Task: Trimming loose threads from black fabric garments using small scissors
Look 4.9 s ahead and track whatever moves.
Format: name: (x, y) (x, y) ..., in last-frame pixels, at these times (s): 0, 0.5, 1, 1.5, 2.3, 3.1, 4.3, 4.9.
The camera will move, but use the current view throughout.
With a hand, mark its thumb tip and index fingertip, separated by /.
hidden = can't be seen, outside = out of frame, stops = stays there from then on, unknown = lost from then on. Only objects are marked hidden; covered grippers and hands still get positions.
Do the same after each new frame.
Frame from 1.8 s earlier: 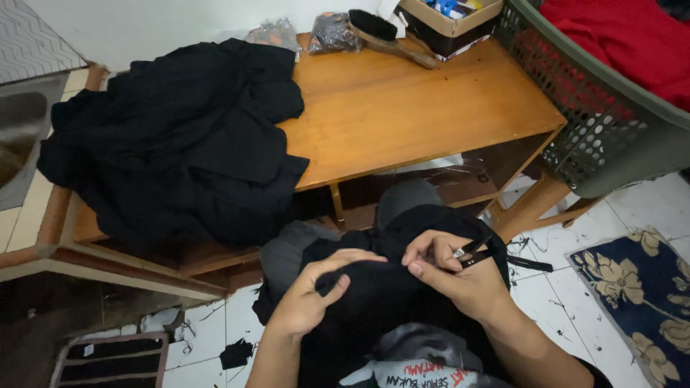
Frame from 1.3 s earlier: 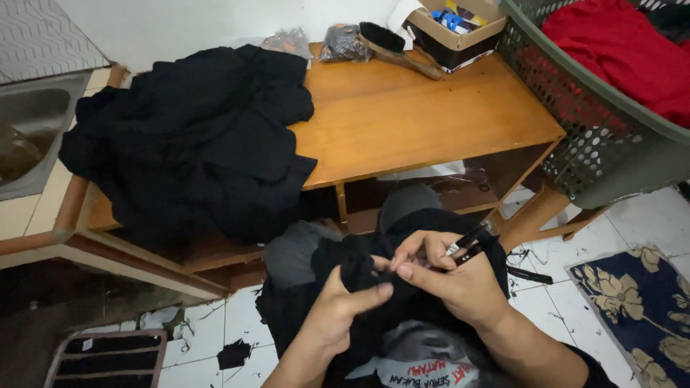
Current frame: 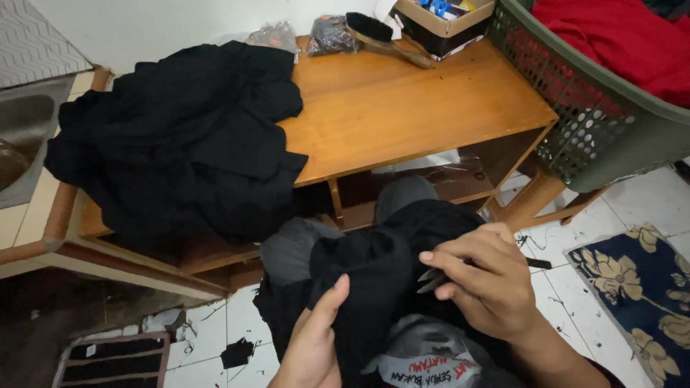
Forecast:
small black thread snips: (438, 278) (421, 280) (416, 285) (411, 283) (410, 282) (407, 284) (404, 284) (401, 284)
left hand: (349, 282)/(371, 269) (341, 280)/(367, 267) (337, 282)/(367, 268) (332, 284)/(362, 268) (331, 284)/(359, 270) (334, 288)/(356, 269) (336, 281)/(360, 268) (336, 279)/(358, 266)
right hand: (473, 281)/(452, 263) (442, 287)/(431, 266) (428, 295)/(421, 274) (410, 291)/(404, 275) (409, 287)/(404, 276) stops

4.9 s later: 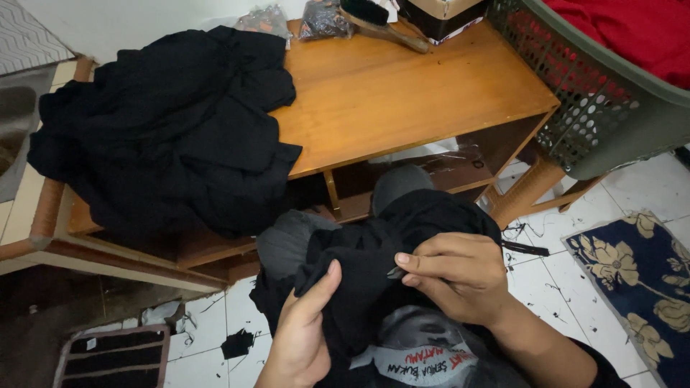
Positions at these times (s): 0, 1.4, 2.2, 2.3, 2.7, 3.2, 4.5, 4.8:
left hand: (335, 268)/(358, 255) (341, 275)/(354, 272) (366, 294)/(365, 274) (367, 295)/(366, 276) (367, 296)/(366, 277) (371, 299)/(375, 276) (373, 291)/(373, 260) (372, 293)/(372, 260)

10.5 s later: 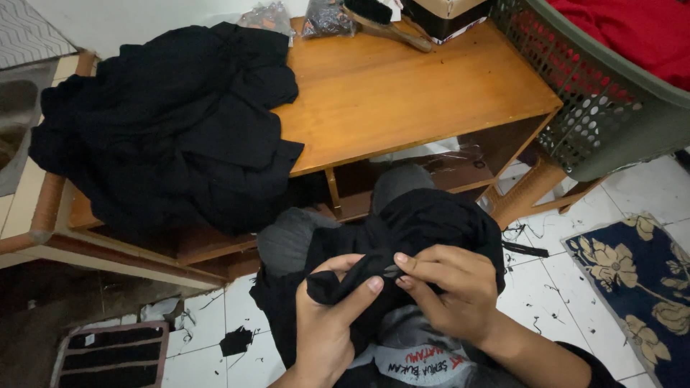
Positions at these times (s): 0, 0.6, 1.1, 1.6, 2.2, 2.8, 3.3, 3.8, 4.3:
black fabric garment: (374, 263) (375, 263) (376, 264) (380, 264) (380, 261) (390, 262) (379, 277) (373, 267) (377, 268)
small black thread snips: (395, 272) (388, 273) (389, 273) (397, 272) (393, 274) (460, 247) (423, 236) (480, 213) (543, 204)
left hand: (376, 286)/(370, 262) (381, 289)/(372, 259) (379, 288)/(369, 258) (371, 282)/(374, 267) (380, 286)/(375, 265) (354, 261)/(357, 245) (331, 245)/(350, 241) (243, 233)/(247, 239) (223, 260)/(233, 263)
right hand: (399, 276)/(398, 261) (394, 277)/(390, 263) (394, 279)/(393, 267) (400, 279)/(398, 266) (397, 279)/(396, 264) (446, 252)/(446, 226) (391, 264)/(424, 246) (443, 231)/(481, 229) (493, 213)/(525, 221)

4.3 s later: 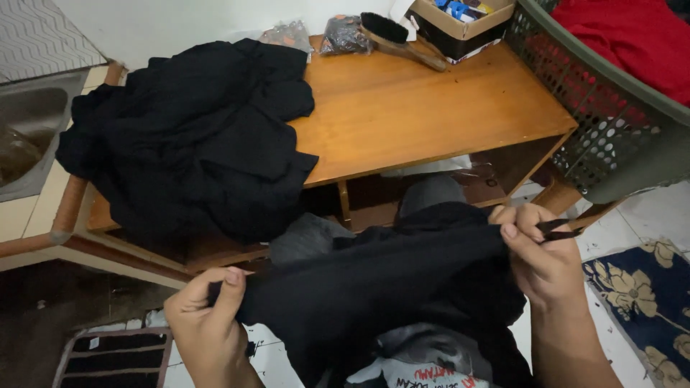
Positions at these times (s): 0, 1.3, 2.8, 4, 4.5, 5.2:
small black thread snips: (557, 230) (556, 229) (528, 245) (533, 240) (530, 243) (496, 239)
left hand: (237, 270)/(246, 273) (252, 263)/(287, 297) (315, 273)/(283, 280) (274, 249)/(278, 265) (247, 240)/(299, 240) (300, 271)/(345, 274)
right hand: (506, 236)/(538, 246) (508, 232)/(539, 244) (474, 253)/(517, 255) (482, 234)/(513, 251) (472, 244)/(513, 258) (504, 245)/(477, 234)

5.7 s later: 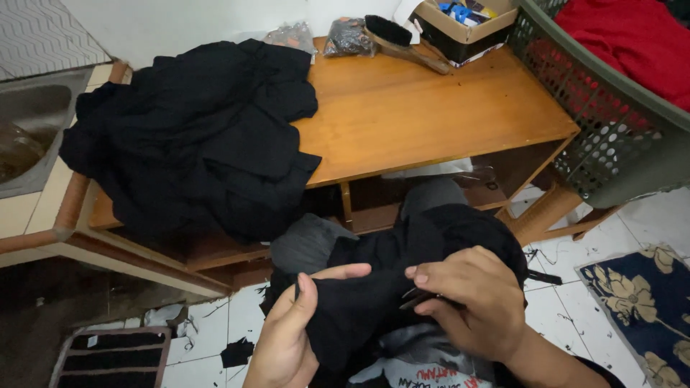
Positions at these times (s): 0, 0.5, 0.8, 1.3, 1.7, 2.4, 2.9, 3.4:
small black thread snips: (418, 296) (408, 290) stops
right hand: (410, 303)/(419, 277) (404, 297)/(413, 281) (403, 296)/(410, 283) (406, 295)/(406, 283) (409, 292)/(408, 285) (406, 290)/(405, 282) (404, 291)/(410, 281) (409, 287)/(410, 282)

